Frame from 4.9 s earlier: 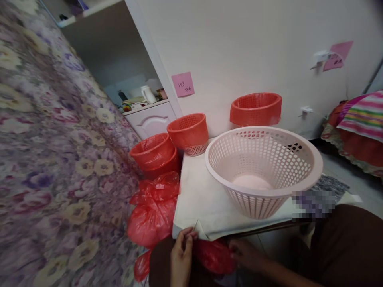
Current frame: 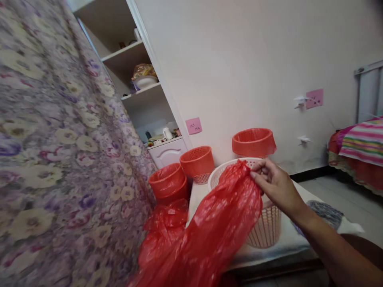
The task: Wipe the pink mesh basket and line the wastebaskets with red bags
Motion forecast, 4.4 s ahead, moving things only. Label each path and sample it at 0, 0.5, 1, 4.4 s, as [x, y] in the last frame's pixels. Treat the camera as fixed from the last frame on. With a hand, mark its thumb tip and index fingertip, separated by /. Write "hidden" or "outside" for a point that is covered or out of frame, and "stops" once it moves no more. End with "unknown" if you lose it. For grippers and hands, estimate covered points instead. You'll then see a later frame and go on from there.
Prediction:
red plastic bag: [212, 227] [181, 213] [224, 179] [245, 186]
right hand: [250, 172]/[253, 172] [264, 165]/[261, 160] [247, 178]/[239, 169] [289, 174]/[280, 162]

